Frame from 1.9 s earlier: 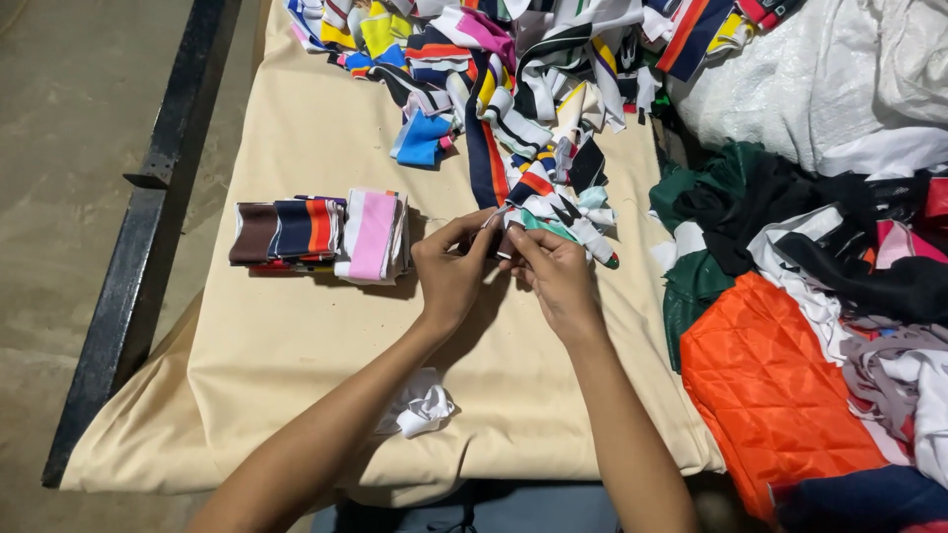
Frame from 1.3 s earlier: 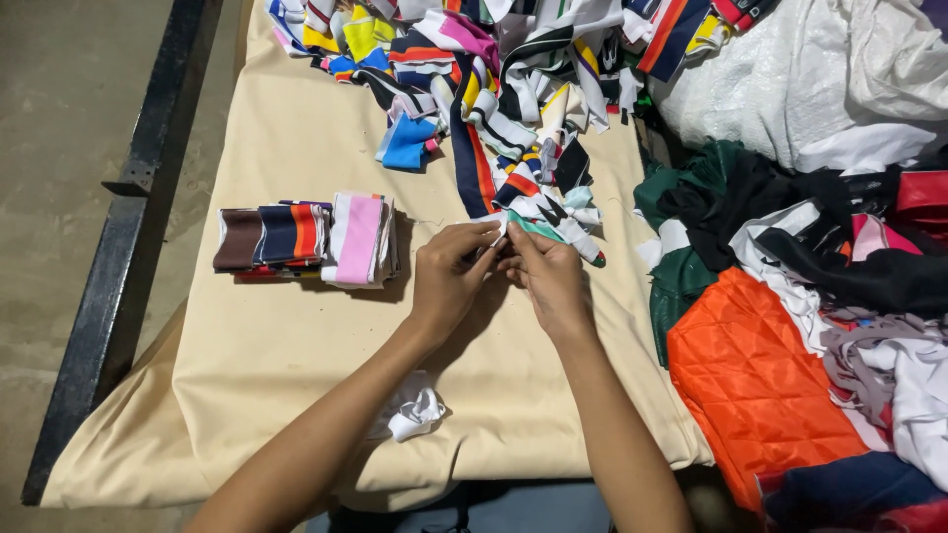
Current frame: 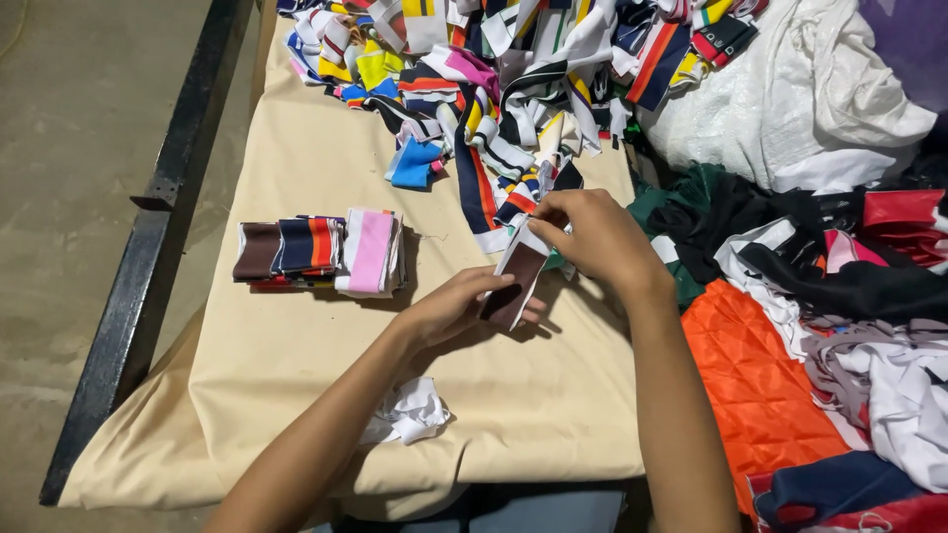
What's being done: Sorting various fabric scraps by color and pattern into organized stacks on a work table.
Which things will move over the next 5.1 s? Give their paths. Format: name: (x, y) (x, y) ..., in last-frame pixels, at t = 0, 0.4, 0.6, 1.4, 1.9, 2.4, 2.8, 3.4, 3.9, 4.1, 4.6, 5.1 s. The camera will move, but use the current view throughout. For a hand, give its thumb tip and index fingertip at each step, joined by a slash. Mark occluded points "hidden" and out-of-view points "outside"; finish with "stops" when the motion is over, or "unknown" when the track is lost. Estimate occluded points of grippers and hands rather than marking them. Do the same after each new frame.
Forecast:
brown and white fabric piece: (514, 277) (501, 274) (494, 270) (500, 273) (475, 263) (211, 249) (245, 252) (234, 257) (253, 248) stops
thread snips wrapped in white cloth: (575, 257) (575, 257) (575, 257) (575, 257) (575, 257) (575, 257) (575, 257) (575, 257) (575, 257) (569, 254) (552, 248) (564, 239)
left hand: (515, 277)/(539, 281) (470, 236)/(524, 263) (469, 234)/(517, 257) (499, 284)/(505, 233) (478, 268)/(475, 249) (214, 258)/(193, 240) (229, 264)/(225, 264) (242, 265)/(242, 262) (224, 256)/(229, 252) (190, 256)/(183, 246) (497, 274)/(496, 234) (472, 270)/(479, 253)
right hand: (535, 225)/(532, 227) (509, 248)/(509, 243) (488, 282)/(493, 279) (500, 273)/(497, 273) (490, 250)/(498, 237) (229, 233)/(224, 226) (257, 230)/(255, 226) (260, 248)/(258, 247) (413, 196)/(413, 198) (536, 214)/(539, 209) (540, 262)/(545, 231) (560, 230)/(556, 208)

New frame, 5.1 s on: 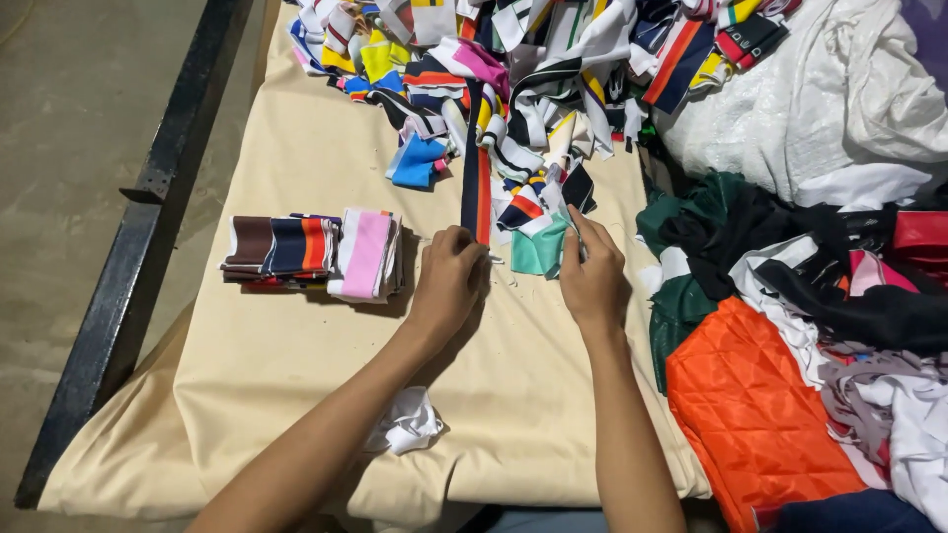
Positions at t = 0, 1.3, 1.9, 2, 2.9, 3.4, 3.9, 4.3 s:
navy strip with orange stripe: (476, 185) (498, 188) (482, 125) stops
pink, black and white fabric strip: (477, 62) (477, 62) (477, 62) (477, 62) (483, 102) (513, 245) (483, 294) (484, 302)
thread snips wrapped in white cloth: (575, 241) (534, 253) (541, 249) (544, 236) (514, 138) (549, 236) (555, 235) (537, 249)
left hand: (477, 271)/(485, 253) (524, 332)/(505, 341) (491, 261)/(474, 222) (500, 251)/(486, 207) (482, 130)/(476, 132) (502, 217)/(490, 214) (484, 252)/(502, 239) (506, 254)/(508, 276)
right hand: (571, 233)/(567, 210) (511, 246)/(515, 269) (517, 236)/(514, 232) (526, 225)/(524, 215) (500, 118)/(505, 112) (520, 265)/(511, 273) (532, 229)/(528, 231) (509, 254)/(508, 245)

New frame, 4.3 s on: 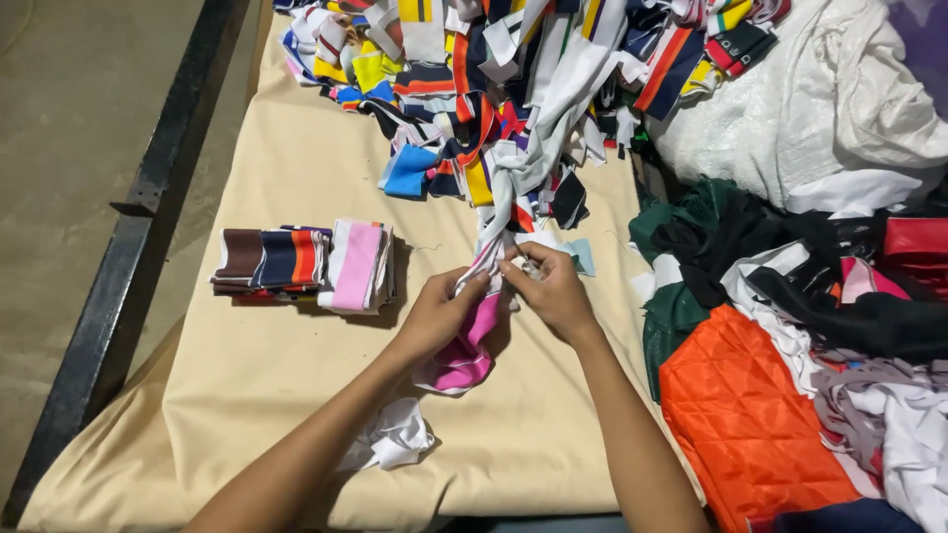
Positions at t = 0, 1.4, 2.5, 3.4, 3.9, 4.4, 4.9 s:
pink, black and white fabric strip: (474, 318) (476, 291) (483, 316) (487, 315) (497, 315) (487, 325) (485, 326)
thread snips wrapped in white cloth: (527, 264) (546, 255) (541, 259) (537, 260) (556, 255) (525, 271) (523, 265)
left hand: (494, 271)/(497, 293) (452, 263)/(471, 275) (479, 271)/(482, 259) (464, 263)/(472, 274) (483, 276)/(489, 275) (490, 277)/(481, 262) (478, 273)/(493, 270)
right hand: (498, 270)/(498, 261) (513, 264)/(515, 244) (496, 273)/(515, 252) (506, 263)/(513, 271) (513, 258)/(525, 253) (483, 294)/(492, 269) (495, 268)/(499, 281)

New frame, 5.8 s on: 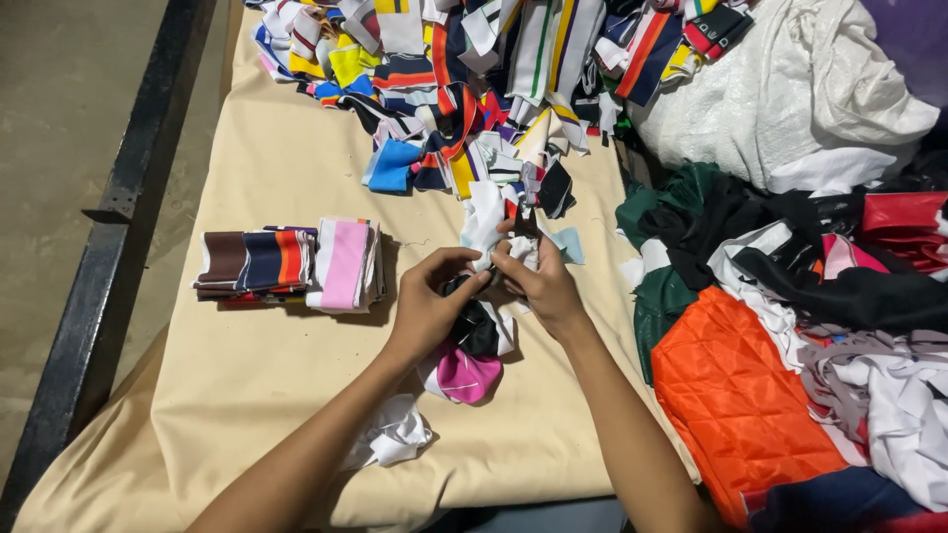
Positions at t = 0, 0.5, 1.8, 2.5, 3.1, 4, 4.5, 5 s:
pink, black and white fabric strip: (477, 315) (470, 314) (470, 312) (472, 304) (474, 299) (480, 296) stops
thread snips wrapped in white cloth: (524, 244) (506, 252) (515, 252) (519, 245) (546, 235) (555, 236) stops
left hand: (490, 278)/(480, 254) (474, 260)/(465, 249) (473, 262)/(464, 245) (452, 249)/(470, 262) (425, 235)/(438, 249) (473, 260)/(449, 212) (456, 259)/(461, 242) (461, 248)/(445, 211)
right hand: (492, 251)/(500, 230) (469, 261)/(476, 260) (479, 276)/(487, 246) (488, 258)/(501, 264) (510, 240)/(521, 232) (524, 231)/(521, 209) (534, 230)/(529, 210) (533, 224)/(528, 206)

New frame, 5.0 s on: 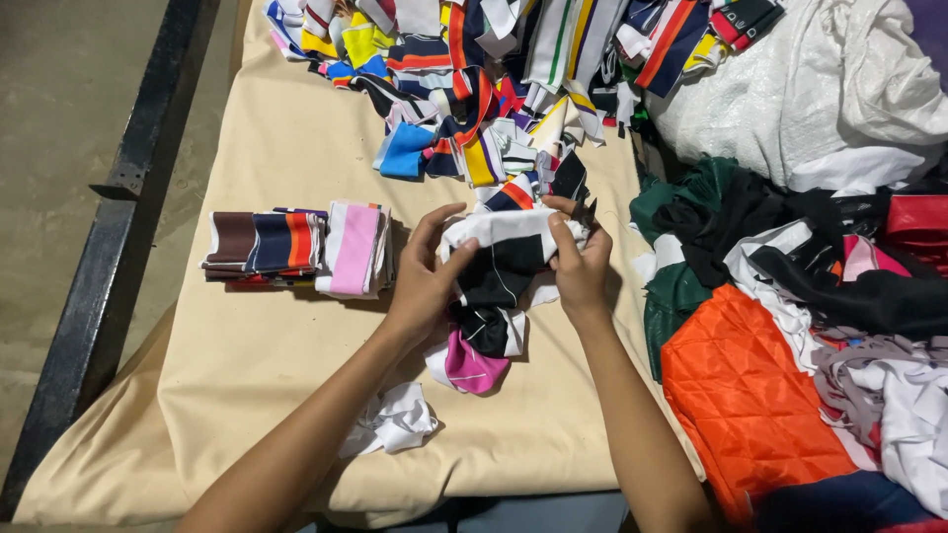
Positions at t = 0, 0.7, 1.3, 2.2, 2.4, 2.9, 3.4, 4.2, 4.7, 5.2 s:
pink, black and white fabric strip: (495, 284) (476, 293) (501, 268) (500, 239) (518, 233) (507, 229) (504, 238) stops
thread snips wrapped in white cloth: (579, 228) (547, 237) (571, 223) (575, 226) (587, 217) (572, 219) (568, 223) (574, 218) (577, 214) (583, 213)
left hand: (477, 239)/(461, 201) (449, 255)/(430, 188) (518, 297)/(459, 187) (456, 242)/(422, 206) (489, 254)/(447, 198) (487, 260)/(460, 201) (499, 262)/(496, 213) (518, 279)/(518, 254) (516, 288)/(526, 272) (508, 285)/(525, 266)
right hand: (551, 217)/(546, 198) (517, 242)/(520, 234) (553, 216)/(548, 214) (539, 217)/(541, 223) (558, 210)/(553, 213) (548, 225)/(550, 225) (539, 214)/(549, 225) (546, 214)/(545, 188) (551, 215)/(551, 189) (552, 205)/(559, 201)

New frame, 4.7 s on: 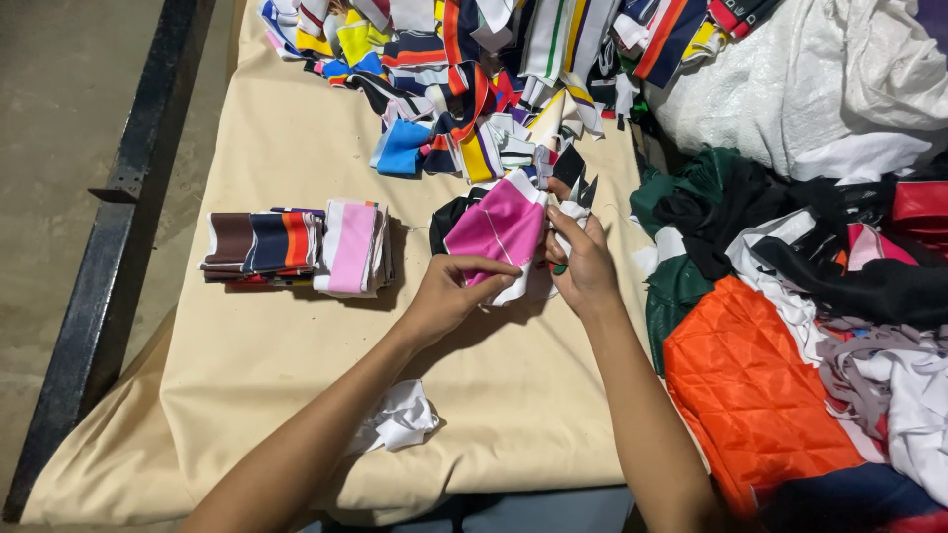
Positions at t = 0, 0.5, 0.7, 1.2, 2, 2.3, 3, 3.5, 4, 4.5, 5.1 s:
pink, black and white fabric strip: (495, 234) (497, 232) (491, 227) (479, 221) (492, 223) (485, 220) stops
thread snips wrapped in white cloth: (575, 209) (580, 207) (575, 207) (524, 255) (553, 241) (534, 261) (523, 269) stops
left hand: (513, 285)/(523, 269) (505, 282)/(522, 263) (497, 258)/(509, 232) (480, 237)/(478, 200) (488, 250)/(500, 224) (483, 240)/(486, 209) (491, 243)/(491, 205) stops
right hand: (548, 210)/(548, 184) (549, 200)/(556, 196) (553, 206)/(553, 191) (529, 223)/(500, 252) (520, 232)/(532, 245) (538, 239)/(511, 251) (518, 258)/(495, 260) (518, 256)/(495, 255) (515, 258)/(496, 249) stops

